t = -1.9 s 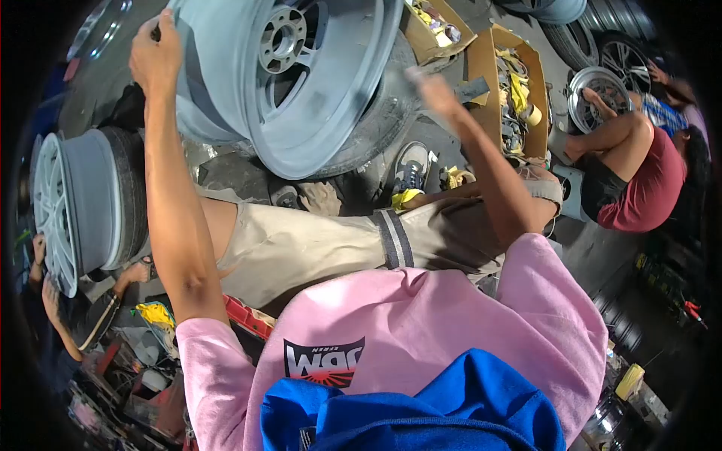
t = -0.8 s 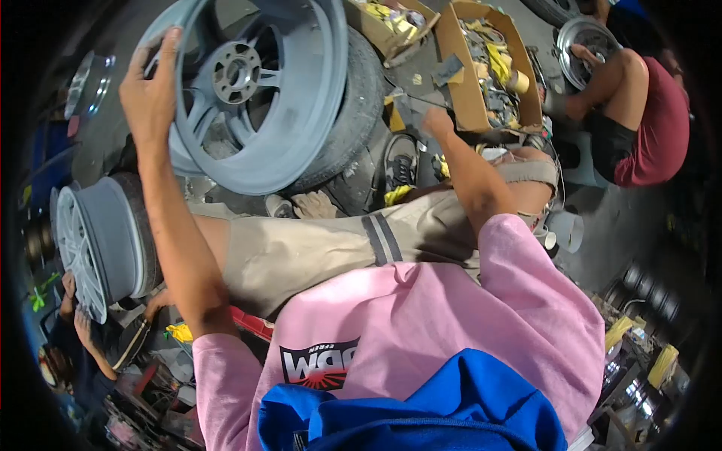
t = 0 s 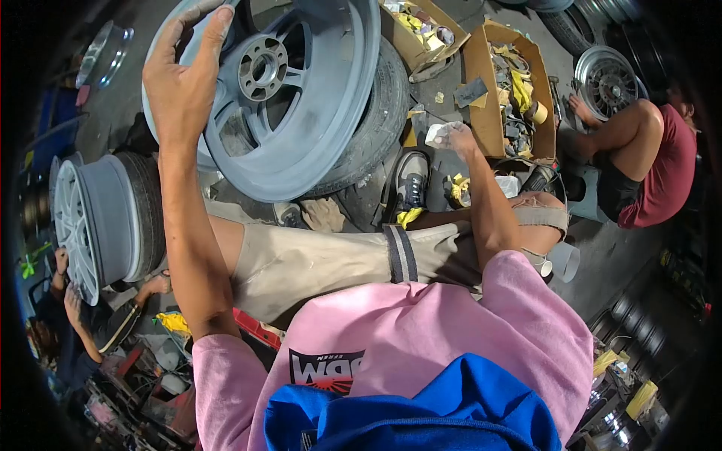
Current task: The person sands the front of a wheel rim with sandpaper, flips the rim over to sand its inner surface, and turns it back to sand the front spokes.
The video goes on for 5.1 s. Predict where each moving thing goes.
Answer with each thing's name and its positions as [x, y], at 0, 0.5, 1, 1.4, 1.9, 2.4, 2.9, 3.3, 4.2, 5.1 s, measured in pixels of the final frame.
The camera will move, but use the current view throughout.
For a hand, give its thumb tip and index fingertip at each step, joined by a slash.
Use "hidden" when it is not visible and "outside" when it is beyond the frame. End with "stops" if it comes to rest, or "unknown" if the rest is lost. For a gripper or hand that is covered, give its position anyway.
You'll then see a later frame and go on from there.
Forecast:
gray primed wheel rim: [269, 79] [251, 82] [231, 78] [232, 70] [229, 62] [227, 60] [232, 61] [225, 64] stops
small piece of sandpaper: [438, 135] [419, 139] [411, 120] [308, 84] [285, 73] [283, 72] [276, 72] [296, 96] [277, 88] [293, 82]
left hand: [225, 17]/[222, 3] [231, 27]/[215, 8] [170, 40]/[160, 36] [163, 56]/[156, 41] [152, 58]/[148, 44] stops
right hand: [444, 126]/[442, 127] [414, 133]/[415, 134] [407, 130]/[414, 128] [312, 82]/[317, 79] [282, 67]/[284, 80] [282, 70]/[278, 82] [274, 80]/[275, 71] [300, 98]/[302, 102] [274, 87]/[278, 81] [289, 87]/[293, 85]

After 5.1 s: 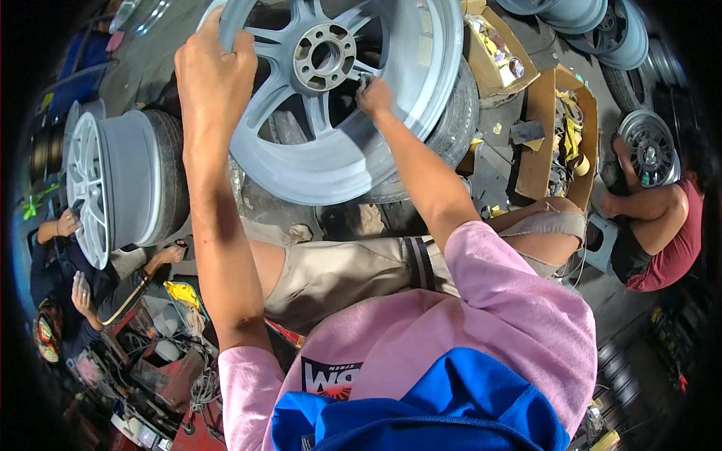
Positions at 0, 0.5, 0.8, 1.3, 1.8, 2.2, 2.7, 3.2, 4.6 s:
small piece of sandpaper: [364, 81] [368, 77] [374, 51] [373, 32] [376, 38] [362, 27] [358, 29] [358, 30] [375, 17]
right hand: [360, 85]/[363, 83] [371, 69]/[360, 73] [370, 53]/[362, 54] [365, 25]/[352, 33] [366, 28]/[356, 34] [363, 17]/[356, 16] [355, 29]/[350, 24] [353, 31]/[351, 34] [376, 32]/[373, 16]

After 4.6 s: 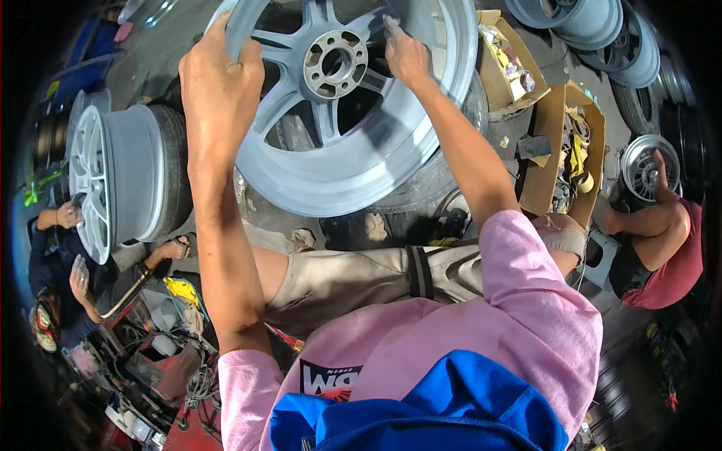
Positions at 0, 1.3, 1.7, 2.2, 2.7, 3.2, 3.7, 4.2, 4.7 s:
small piece of sandpaper: [389, 25] [377, 39] [376, 51] [330, 10] [330, 1] [361, 26] outside [328, 3] outside
right hand: [390, 40]/[387, 23] [379, 64]/[371, 36] [380, 62]/[367, 41] [338, 9]/[332, 2] [331, 9]/[328, 5] [358, 32]/[357, 27] outside/[341, 0] [328, 9]/[329, 4] [326, 5]/outside

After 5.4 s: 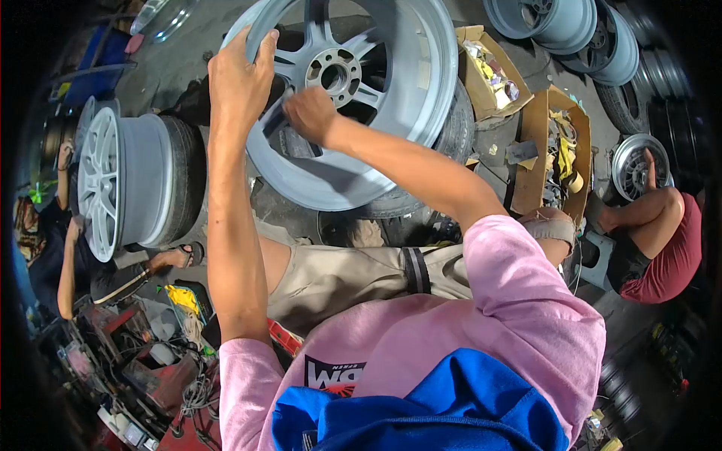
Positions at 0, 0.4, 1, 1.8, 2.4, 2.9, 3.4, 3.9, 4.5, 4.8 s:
small piece of sandpaper: [323, 41] [319, 60] [356, 110] [335, 119] [264, 55] [272, 46] [274, 51] [267, 62] [259, 77] [300, 116]
left hand: [276, 31]/[259, 25] [273, 36]/[261, 30] [277, 36]/[263, 28] [272, 33]/[255, 24] [257, 22]/[251, 28] [252, 21]/[253, 34] [245, 22]/[245, 26] [242, 22]/[244, 30] [251, 24]/[256, 34] [243, 22]/[249, 32]
right hand: [290, 111]/[297, 114] [331, 72]/[335, 68] [354, 99]/[344, 102] [355, 126]/[333, 110] [271, 66]/[258, 58] [283, 56]/[285, 57] [282, 65]/[285, 68] [275, 84]/[279, 88] [261, 90]/[259, 82] [310, 130]/[300, 108]

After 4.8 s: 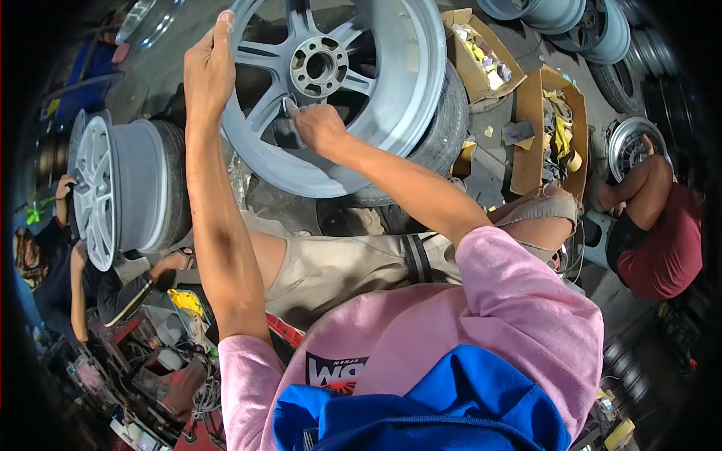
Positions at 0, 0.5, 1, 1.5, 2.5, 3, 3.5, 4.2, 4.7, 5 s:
small piece of sandpaper: [290, 107] [277, 113] [290, 103] [267, 122] [337, 115] [327, 141] [316, 119] [316, 111] [338, 133] [336, 74]
left hand: [225, 15]/[232, 25] [228, 16]/[225, 21] [228, 19]/[226, 20] [234, 19]/[230, 20] [230, 19]/[241, 34] [232, 19]/[243, 14] [238, 19]/[235, 19] [243, 19]/[241, 21] [243, 19]/[239, 22] [251, 17]/[254, 40]
right hand: [301, 121]/[289, 99] [299, 121]/[271, 105] [308, 118]/[283, 96] [274, 126]/[278, 124] [342, 127]/[337, 121] [336, 146]/[338, 141] [310, 119]/[317, 123] [304, 127]/[309, 124] [328, 133]/[325, 143] [345, 81]/[339, 72]

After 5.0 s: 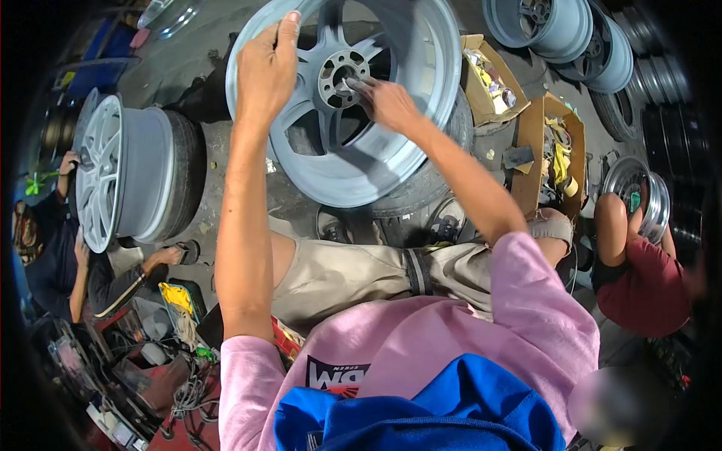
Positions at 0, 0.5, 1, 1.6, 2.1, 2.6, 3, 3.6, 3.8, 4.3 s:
small piece of sandpaper: [355, 86] [348, 89] [346, 91] [389, 49] [322, 91] [374, 91] [363, 134] [340, 142] [326, 148] [298, 136]
left hand: [296, 17]/[292, 40] [300, 20]/[298, 32] [309, 17]/[304, 20] [304, 15]/[296, 25] [297, 17]/[294, 32] [299, 15]/[293, 38] [302, 17]/[298, 37] [302, 20]/[292, 36] [304, 16]/[293, 30] [309, 19]/[302, 38]
right hand: [363, 93]/[358, 84] [350, 87]/[349, 93] [350, 91]/[353, 96] [378, 50]/[379, 45] [339, 102]/[337, 101] [370, 83]/[359, 82] [358, 142]/[360, 140] [344, 144]/[350, 148] [328, 151]/[334, 153] [289, 146]/[295, 147]

